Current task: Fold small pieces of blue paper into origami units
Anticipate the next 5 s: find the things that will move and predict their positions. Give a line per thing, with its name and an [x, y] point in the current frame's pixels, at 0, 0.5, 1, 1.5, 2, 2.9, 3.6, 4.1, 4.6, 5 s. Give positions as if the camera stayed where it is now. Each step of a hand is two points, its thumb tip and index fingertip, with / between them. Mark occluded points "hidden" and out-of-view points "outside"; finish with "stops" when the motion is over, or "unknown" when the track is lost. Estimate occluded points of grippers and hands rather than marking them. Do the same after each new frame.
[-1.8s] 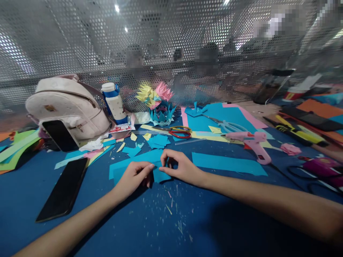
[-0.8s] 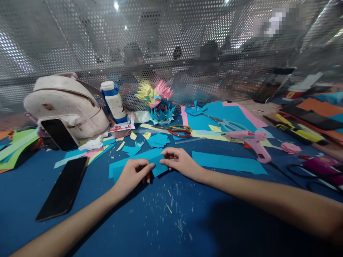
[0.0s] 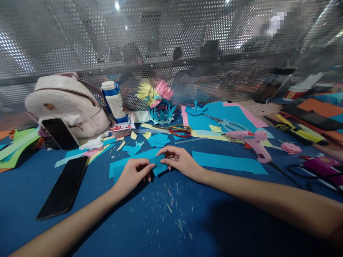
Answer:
small blue paper piece: [159, 166] [160, 168] [159, 169] [156, 165] [158, 166] [157, 171] [158, 171] [158, 173] stops
left hand: [156, 164]/[151, 177] [156, 165]/[152, 178] [155, 166]/[150, 179] [153, 162]/[149, 175] [155, 165]/[151, 177] [155, 167]/[150, 164] [155, 166]/[151, 162] [154, 164]/[154, 166] [155, 166]/[156, 167] [156, 167]/[156, 169]
right hand: [160, 161]/[158, 156] [159, 161]/[163, 159] [158, 165]/[165, 163] [157, 165]/[170, 172] [159, 162]/[168, 173] [161, 159]/[157, 162] [161, 160]/[163, 164] [159, 166]/[158, 167] [159, 169]/[158, 169] [159, 168]/[159, 170]

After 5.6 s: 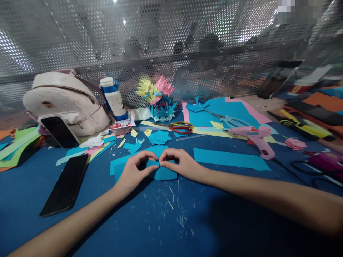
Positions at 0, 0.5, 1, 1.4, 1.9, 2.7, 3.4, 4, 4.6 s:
small blue paper piece: [161, 172] [160, 170] [157, 160] [155, 158] [155, 156] [148, 154] [152, 154] hidden hidden
torn blue paper square: hidden hidden hidden hidden hidden [167, 147] [163, 137] hidden hidden
long blue paper strip: [122, 163] [122, 163] [122, 163] [122, 163] [122, 163] [122, 163] [122, 163] [124, 172] [121, 213]
left hand: [158, 165]/[157, 163] [156, 163]/[153, 165] [153, 158]/[145, 162] [151, 156]/[143, 162] [152, 156]/[149, 159] [147, 151]/[142, 157] [148, 155]/[152, 148] [130, 167]/[127, 161] [148, 167]/[147, 164]
right hand: [160, 163]/[160, 165] [159, 163]/[164, 165] [161, 156]/[166, 154] [161, 156]/[169, 155] [162, 154]/[169, 153] [166, 147]/[169, 149] [166, 140]/[164, 132] [151, 157]/[148, 151] [152, 181]/[152, 186]

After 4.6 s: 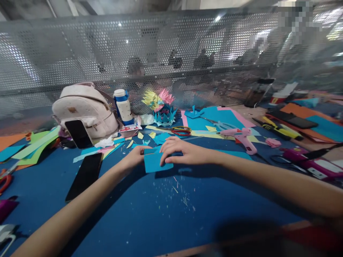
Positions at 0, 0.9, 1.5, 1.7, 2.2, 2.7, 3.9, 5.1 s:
long blue paper strip: [158, 162] [165, 154] [166, 154] [168, 153] [170, 153] [170, 155] [166, 152] [169, 155]
left hand: [159, 157]/[157, 156] [164, 154]/[166, 156] [165, 153]/[163, 159] [166, 154]/[166, 160] [165, 155]/[164, 158] [165, 157]/[161, 161] [161, 152]/[160, 157] [164, 156]/[166, 160]
right hand: [165, 161]/[164, 168] [169, 154]/[166, 146] [172, 155]/[171, 149] [172, 155]/[171, 149] [175, 145]/[178, 151] [177, 145]/[178, 150] [174, 150]/[182, 156] [175, 149]/[182, 155]

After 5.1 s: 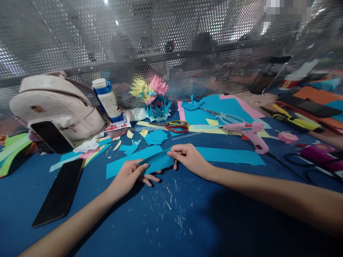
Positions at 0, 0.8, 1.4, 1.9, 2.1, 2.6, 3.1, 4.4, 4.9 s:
left hand: [152, 164]/[156, 167] [152, 163]/[156, 166] [153, 165]/[157, 168] [153, 165]/[154, 169] [153, 165]/[154, 169] [153, 166]/[155, 167] [153, 166]/[156, 168] [148, 160]/[140, 167] [149, 161]/[142, 158]
right hand: [166, 154]/[175, 161] [167, 151]/[172, 155] [164, 162]/[167, 154] [163, 165]/[166, 155] [163, 165]/[166, 155] [163, 165]/[166, 155] [163, 165]/[167, 156] [163, 163]/[178, 179] [171, 147]/[163, 147]

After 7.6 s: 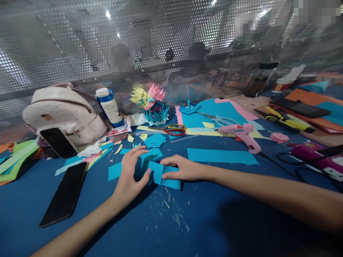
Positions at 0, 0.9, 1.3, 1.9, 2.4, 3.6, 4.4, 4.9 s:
long blue paper strip: [158, 173] [161, 185] stops
left hand: [149, 167]/[149, 154] [158, 173]/[159, 175] [158, 174]/[160, 176] [159, 177]/[158, 181] [159, 176]/[156, 182] [159, 174]/[159, 177] stops
right hand: [162, 178]/[163, 177] [161, 180]/[162, 183] [160, 178]/[163, 185] [161, 176]/[162, 180] stops

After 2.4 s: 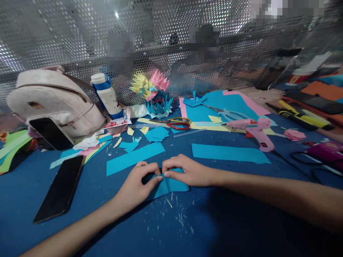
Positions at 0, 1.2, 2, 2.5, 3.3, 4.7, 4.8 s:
left hand: [162, 175]/[159, 181] [162, 172]/[162, 175] [161, 172]/[162, 175] [160, 171]/[161, 175] [160, 178]/[156, 185] [152, 165]/[143, 178] [149, 165]/[134, 176]
right hand: [164, 174]/[168, 180] [165, 173]/[167, 179] [166, 173]/[168, 179] [164, 173]/[166, 179] [164, 174]/[167, 175] [163, 165]/[168, 168] [163, 168]/[170, 171]

